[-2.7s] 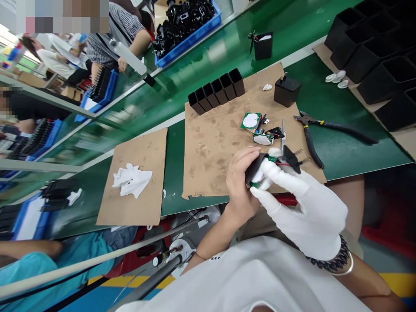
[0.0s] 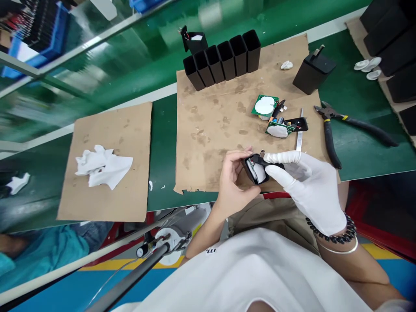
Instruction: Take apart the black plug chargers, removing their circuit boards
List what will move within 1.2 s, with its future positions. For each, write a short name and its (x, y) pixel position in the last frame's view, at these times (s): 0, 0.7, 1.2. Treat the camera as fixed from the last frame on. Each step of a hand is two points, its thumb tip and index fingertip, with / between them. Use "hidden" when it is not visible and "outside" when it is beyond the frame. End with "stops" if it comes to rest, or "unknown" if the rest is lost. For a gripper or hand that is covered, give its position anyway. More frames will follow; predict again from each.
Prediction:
black charger housing: (255, 170) (251, 183) (244, 173)
green circuit board with plug cap: (259, 168) (269, 178) (293, 166)
left hand: (256, 184)/(252, 159) (262, 194)/(260, 175) (254, 190)/(239, 162)
right hand: (264, 166)/(264, 161) (264, 172)/(258, 165) (286, 162)/(276, 147)

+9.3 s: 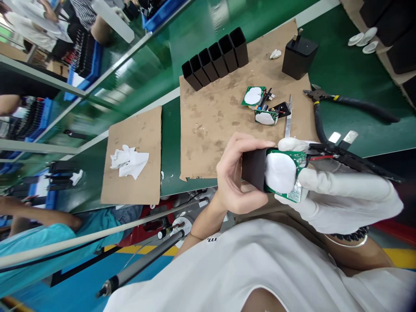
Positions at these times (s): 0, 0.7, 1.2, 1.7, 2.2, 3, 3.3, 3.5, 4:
black charger housing: (254, 169) (258, 165) (258, 157) (244, 156) (221, 149) (212, 150) (205, 149) (213, 150) (212, 149)
green circuit board with plug cap: hidden hidden (268, 158) (253, 154) (243, 142) (232, 146) (232, 146) (236, 148) (231, 148)
left hand: (275, 191)/(278, 147) (279, 185)/(278, 146) (276, 180)/(265, 141) (258, 171)/(250, 144) (248, 162)/(238, 139) (228, 163)/(222, 149) (220, 159)/(215, 149) (208, 157)/(205, 150) (228, 154)/(232, 138)

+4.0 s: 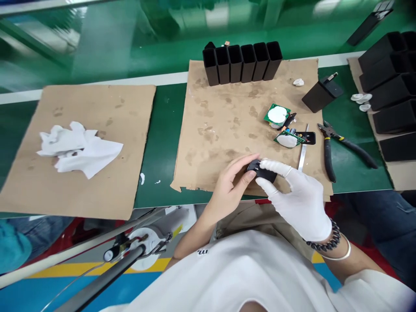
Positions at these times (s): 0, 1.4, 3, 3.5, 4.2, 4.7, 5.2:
black charger housing: (261, 172) (332, 170) hidden hidden hidden hidden hidden
black charger housing: (211, 67) (211, 67) (211, 67) (211, 67) (211, 67) (210, 65) (293, 177)
green circuit board with plug cap: (222, 44) (178, 22) (220, 152) (232, 142) (270, 139) (351, 190) outside
left hand: (254, 173)/(261, 156) (183, 23)/(182, 27) (216, 162)/(219, 172) unknown
right hand: (263, 176)/(258, 162) (307, 156)/(301, 149) (240, 139)/(206, 141) (240, 148)/(235, 143) (257, 136)/(246, 123) (337, 164)/(315, 150) (406, 206)/(415, 165)

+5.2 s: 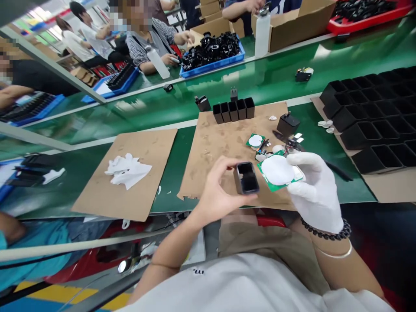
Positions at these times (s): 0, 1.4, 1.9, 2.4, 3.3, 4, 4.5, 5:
black charger housing: (246, 178) (253, 185) (250, 187) (250, 185) hidden (235, 177) (233, 175) (237, 173)
green circuit board with plug cap: (278, 171) (273, 187) (269, 190) (262, 186) (230, 193) (235, 173) (233, 171) (238, 170)
left hand: (254, 190)/(243, 163) (272, 200)/(268, 171) (269, 198)/(266, 172) (261, 193)/(262, 171) unknown
right hand: (285, 183)/(291, 160) (265, 206)/(276, 191) (264, 198)/(263, 192) (263, 201)/(254, 196) (241, 185)/(237, 175) (232, 180)/(231, 170) (235, 178)/(232, 173) (236, 178)/(233, 170)

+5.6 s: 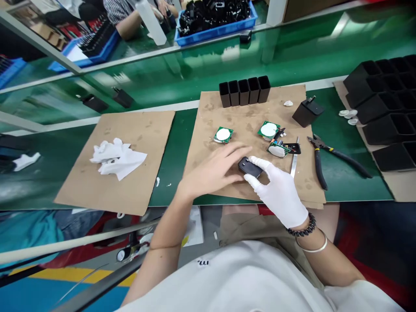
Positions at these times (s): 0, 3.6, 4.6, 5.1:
black charger housing: (250, 168) (258, 58) stops
black charger housing: (224, 94) (224, 94) (236, 166) (277, 181)
green circuit board with plug cap: (223, 135) hidden (320, 161) (376, 198)
left hand: (242, 172)/(247, 154) (208, 129)/(219, 129) (250, 176)/(235, 151) (279, 183)/(280, 172)

